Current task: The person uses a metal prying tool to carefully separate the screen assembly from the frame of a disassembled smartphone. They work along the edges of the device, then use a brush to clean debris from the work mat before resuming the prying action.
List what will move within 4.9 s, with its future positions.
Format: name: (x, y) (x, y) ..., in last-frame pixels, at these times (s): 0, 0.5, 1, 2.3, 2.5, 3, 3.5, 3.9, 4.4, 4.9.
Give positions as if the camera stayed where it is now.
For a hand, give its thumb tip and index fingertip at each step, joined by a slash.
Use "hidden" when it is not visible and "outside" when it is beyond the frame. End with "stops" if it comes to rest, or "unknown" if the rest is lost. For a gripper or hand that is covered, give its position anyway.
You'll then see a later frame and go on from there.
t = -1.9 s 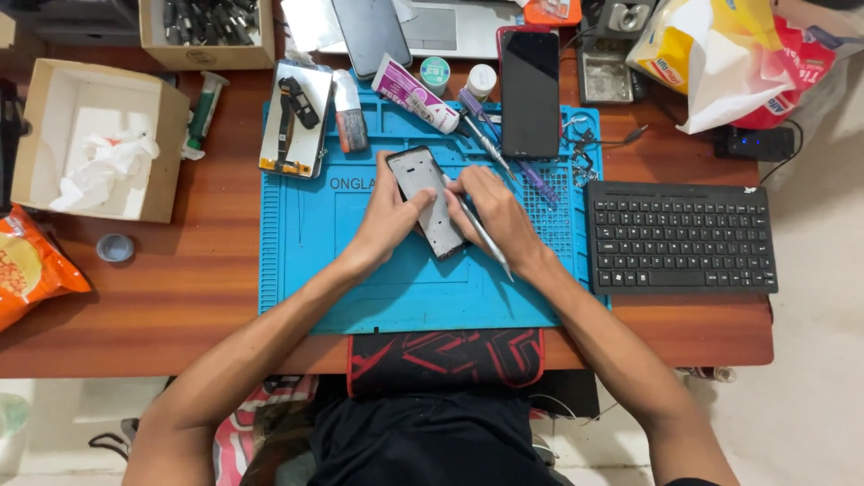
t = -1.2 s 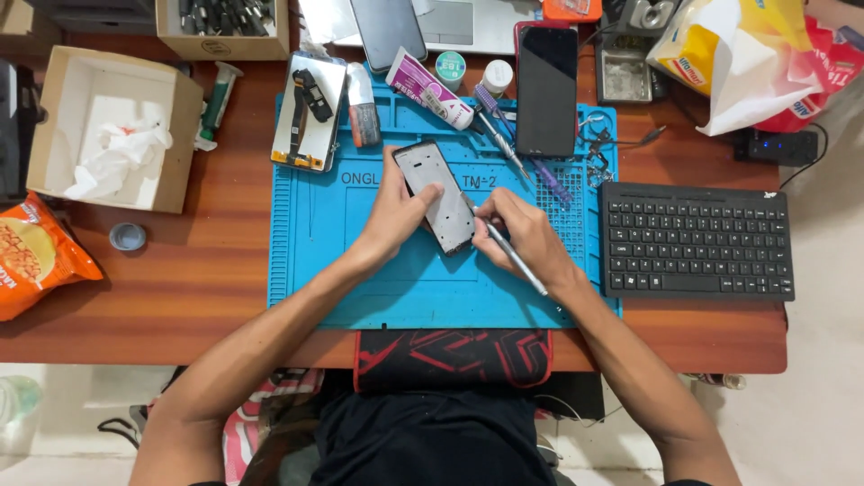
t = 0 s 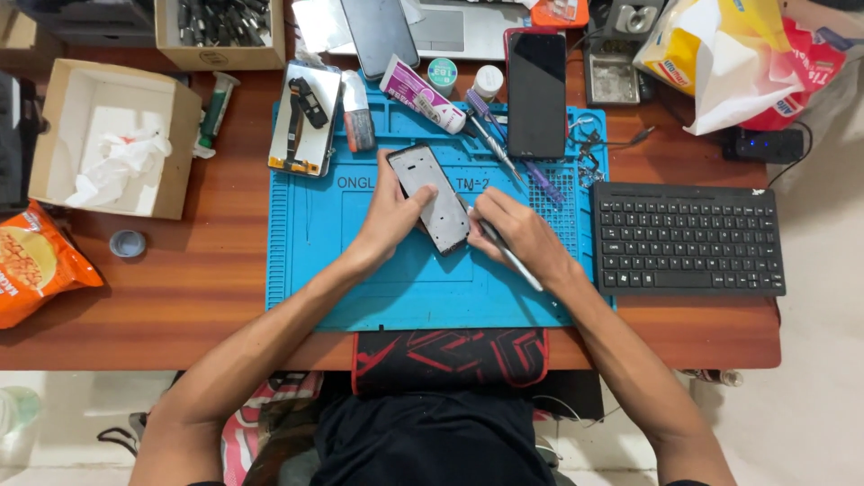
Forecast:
left hand: (439, 193)/(399, 149) (434, 194)/(412, 157) (440, 191)/(401, 147) (439, 192)/(396, 153) (438, 192)/(404, 150) (434, 192)/(415, 161) (436, 193)/(414, 156) (437, 192)/(420, 166) stops
right hand: (467, 224)/(477, 226) (465, 215)/(468, 215) (460, 218)/(465, 213) (467, 214)/(473, 207) stops

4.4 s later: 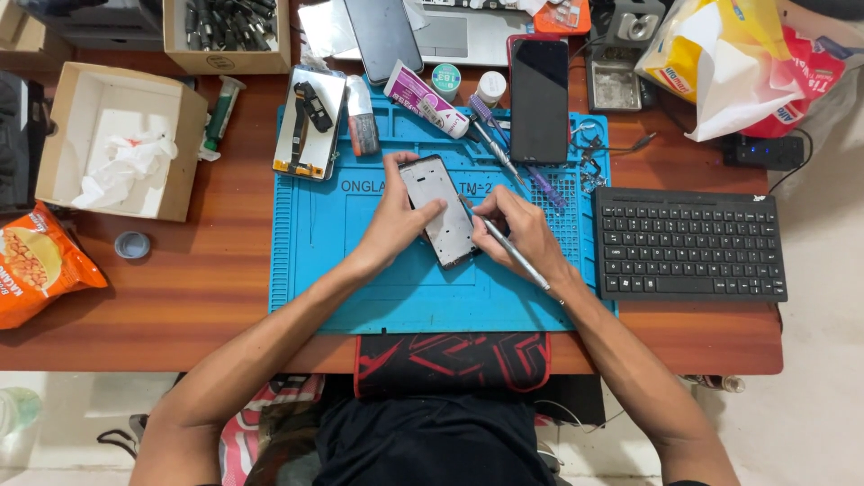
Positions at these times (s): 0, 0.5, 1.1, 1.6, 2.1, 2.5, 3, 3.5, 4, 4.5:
gray smartphone frame: (437, 211) (440, 210) (448, 223) (450, 224) (450, 225) (449, 222) (450, 223) (449, 223) (439, 213) (437, 212)
silver metal prying tool: (514, 252) (508, 248) (506, 242) (503, 238) (511, 248) (509, 251) (507, 248) (505, 249) (518, 259) (515, 270)
left hand: (445, 199)/(421, 162) (444, 201)/(423, 164) (453, 212)/(435, 174) (456, 214)/(437, 174) (457, 213)/(436, 174) (452, 212)/(431, 173) (455, 212)/(435, 175) (454, 213)/(436, 173) (443, 201)/(423, 163) (440, 199)/(420, 163)
right hand: (472, 219)/(477, 214) (471, 215)/(472, 210) (467, 209)/(473, 206) (468, 205)/(472, 202) (468, 209)/(476, 210) (467, 216)/(474, 216) (467, 210)/(473, 210) (466, 211)/(472, 211) (476, 226)/(480, 227) (467, 231)/(474, 234)

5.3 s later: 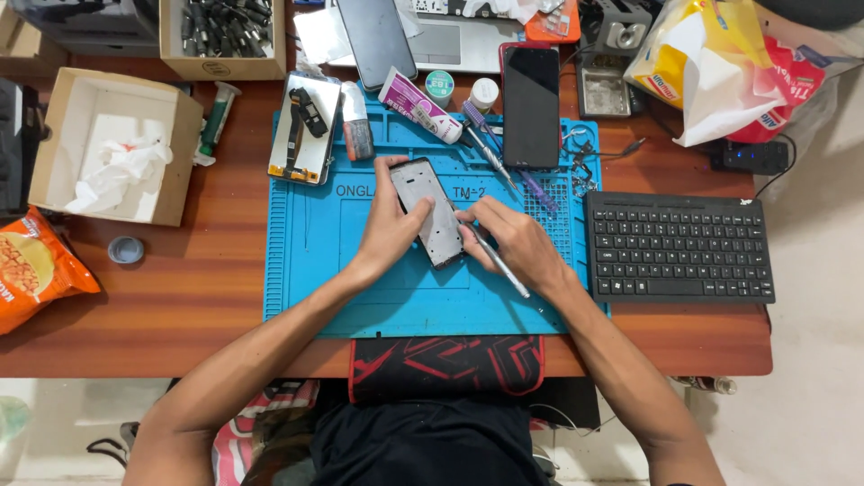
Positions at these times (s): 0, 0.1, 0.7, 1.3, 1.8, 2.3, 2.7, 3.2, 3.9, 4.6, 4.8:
silver metal prying tool: (497, 261) (501, 259) (497, 256) (504, 264) (495, 259) (509, 269) (517, 283) (501, 264) stops
left hand: (430, 198)/(412, 163) (432, 199)/(412, 161) (430, 200)/(411, 164) (431, 199)/(411, 162) (430, 200)/(410, 163) (430, 199)/(410, 163) (425, 197)/(404, 159) stops
right hand: (461, 223)/(463, 224) (463, 227)/(467, 222) (458, 228)/(463, 226) (463, 232)/(474, 235) (459, 224)/(468, 230) (465, 237)/(481, 241) (467, 254)/(483, 257) (461, 234)/(469, 234) stops

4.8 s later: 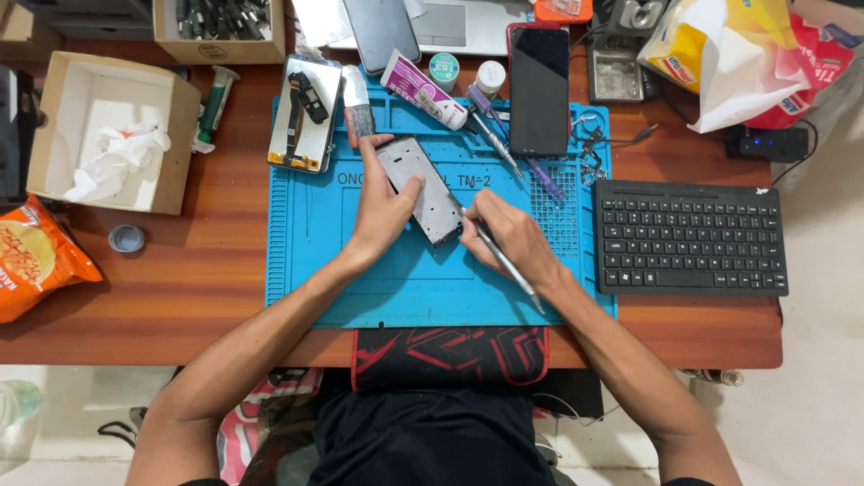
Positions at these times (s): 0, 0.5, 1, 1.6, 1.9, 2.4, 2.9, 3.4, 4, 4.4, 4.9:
gray smartphone frame: (420, 189) (418, 189) (427, 205) (447, 224) (447, 224) (447, 223) (448, 224) (444, 217) (412, 177) stops
silver metal prying tool: (499, 255) (494, 249) (494, 249) (499, 242) (503, 251) (501, 246) (499, 234) (512, 234) (466, 220) stops
left hand: (418, 175)/(395, 138) (419, 174)/(396, 139) (433, 194)/(412, 157) (448, 208)/(432, 174) (446, 206)/(433, 171) (447, 204)/(434, 168) (451, 209)/(436, 170) (448, 203)/(430, 163) (414, 165)/(383, 122) (411, 161)/(374, 115) (415, 164)/(364, 118)
right hand: (462, 219)/(470, 224) (454, 211)/(461, 209) (452, 210)/(459, 207) (459, 201)/(466, 200) (460, 207)/(468, 207) (465, 205)/(473, 202) (461, 198)/(466, 197) (478, 193)/(482, 189) (532, 178)/(517, 165) (538, 185)/(531, 165) (520, 169)/(524, 141)

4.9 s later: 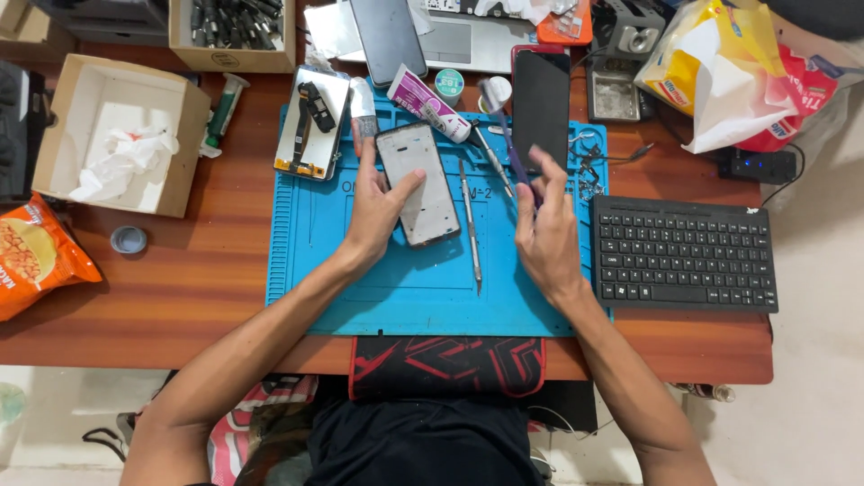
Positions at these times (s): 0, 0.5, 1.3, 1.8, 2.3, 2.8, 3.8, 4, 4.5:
gray smartphone frame: (417, 184) (409, 178) (392, 176) (407, 187) (394, 180) (412, 194) (378, 173) (361, 163) (397, 180)
purple toothbrush: (512, 151) (477, 194) (469, 206) (484, 185) (473, 206) (507, 172) (465, 217) (457, 227) (481, 194)
left hand: (424, 173)/(375, 127) (418, 158)/(410, 128) (392, 148)/(400, 130) (402, 154)/(416, 152) (390, 147)/(403, 146) (408, 154)/(419, 143) (375, 142)/(376, 136) (342, 129)/(355, 130) (392, 147)/(401, 144)
right hand: (527, 180)/(530, 154) (490, 216)/(476, 193) (479, 221)/(467, 220) (492, 207)/(480, 202) (485, 222)/(472, 221) (516, 196)/(507, 179) (475, 238)/(468, 237) (471, 242)/(458, 234) (488, 221)/(482, 212)

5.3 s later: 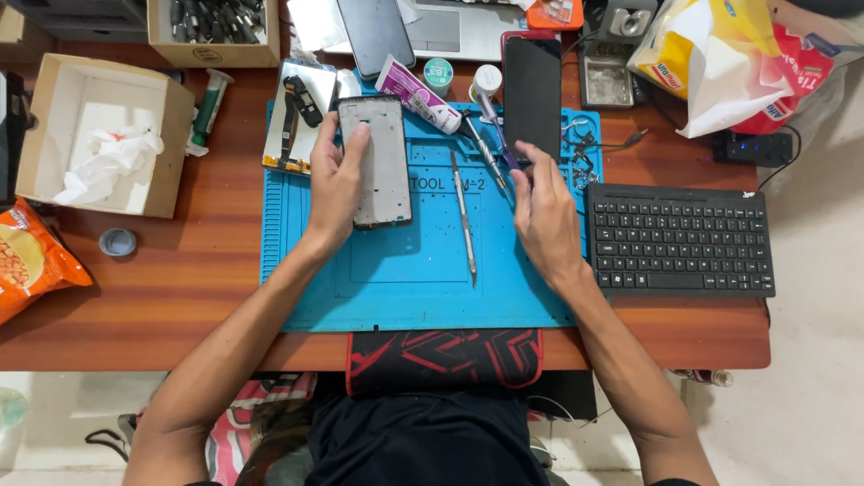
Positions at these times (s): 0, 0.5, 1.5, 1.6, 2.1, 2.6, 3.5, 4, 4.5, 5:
gray smartphone frame: (375, 162) (400, 186) (416, 198) (409, 189) (363, 147) (356, 148) (369, 155) (378, 161) (377, 163) (367, 151)
silver metal prying tool: (463, 217) (463, 217) (436, 208) (428, 202) (373, 150) (366, 150) (380, 164) (389, 172) (388, 170) (375, 156)
purple toothbrush: (508, 150) (475, 204) (438, 199) (439, 196) (439, 218) (529, 199) (540, 52) (541, 40) (523, 45) (574, 115)
silver and black precision screwdriver: (485, 150) (485, 150) (485, 150) (485, 150) (485, 150) (485, 150) (518, 61) (535, 60) (519, 63) (498, 58)
left hand: (365, 125)/(370, 112) (395, 172)/(397, 138) (445, 187)/(447, 191) (429, 185)/(437, 185) (381, 117)/(388, 147) (371, 115)/(378, 150) (377, 130)/(389, 157) (387, 138)/(397, 165) (386, 140)/(397, 165) (385, 125)/(393, 156)
right hand: (517, 168)/(515, 146) (457, 222)/(477, 228) (436, 219)/(452, 234) (433, 217)/(432, 207) (442, 225)/(426, 204) (536, 216)/(523, 197) (513, 93)/(526, 88) (504, 69)/(515, 58) (500, 76)/(510, 62) (577, 123)/(571, 118)

